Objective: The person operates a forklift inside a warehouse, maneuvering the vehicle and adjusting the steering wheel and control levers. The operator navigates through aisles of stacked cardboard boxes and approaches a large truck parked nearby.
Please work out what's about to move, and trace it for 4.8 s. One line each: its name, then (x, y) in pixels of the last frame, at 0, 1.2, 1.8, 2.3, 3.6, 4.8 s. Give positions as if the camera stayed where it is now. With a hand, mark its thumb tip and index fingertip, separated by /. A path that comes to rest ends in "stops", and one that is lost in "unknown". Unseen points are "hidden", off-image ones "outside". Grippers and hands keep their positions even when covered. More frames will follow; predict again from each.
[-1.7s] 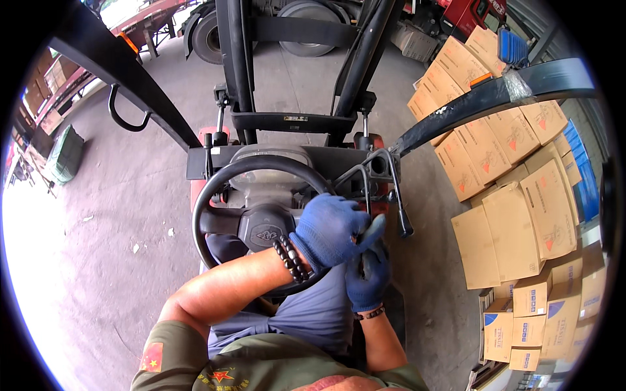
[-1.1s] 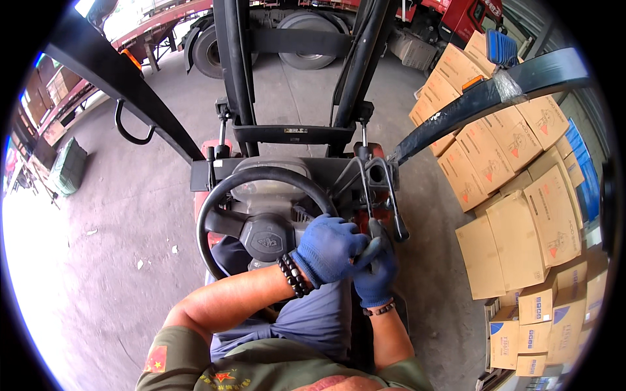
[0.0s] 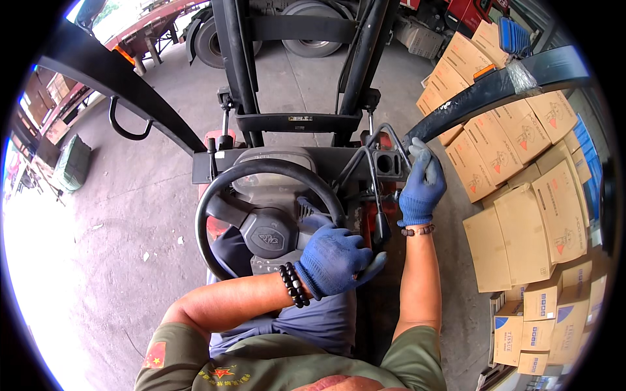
black steering wheel: (270, 229) (272, 229) (273, 227) (278, 220) (281, 182) (282, 179)
black-knobbed control lever: (379, 207) (379, 207) (380, 195) (382, 189) (375, 153) (373, 140)
black-knobbed control lever: (410, 170) (404, 190) (385, 118) stops
left hand: (379, 259)/(354, 265) (381, 260)/(354, 263) (381, 264)/(357, 265) (375, 275)/(355, 274) (237, 202)/(230, 204) (241, 203)/(232, 209)
right hand: (424, 151)/(414, 147) (416, 184)/(408, 179) (365, 219)/(367, 210) (369, 211)/(369, 203) (367, 171)/(365, 167) (368, 151)/(368, 151)

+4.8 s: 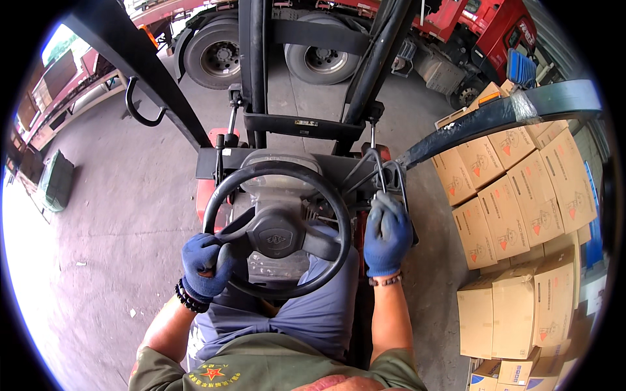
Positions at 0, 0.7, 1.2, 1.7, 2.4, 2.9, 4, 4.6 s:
black-knobbed control lever: (382, 191) (383, 173) (386, 171) (384, 170) (378, 192) (382, 215) stops
right hand: (375, 208)/(376, 206) (381, 181)/(382, 183) (384, 175)/(385, 178) (386, 174)/(386, 176) (374, 214)/(374, 209) (347, 258)/(342, 252) unknown

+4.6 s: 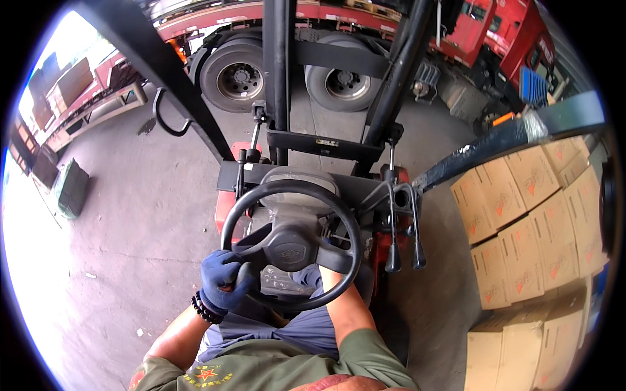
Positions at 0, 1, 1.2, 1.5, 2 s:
black steering wheel: (291, 245) (304, 250) stops
left hand: (248, 270)/(243, 272) (216, 329)/(209, 330) (218, 331)/(211, 331) (222, 332)/(212, 331) (224, 335)/(222, 334)

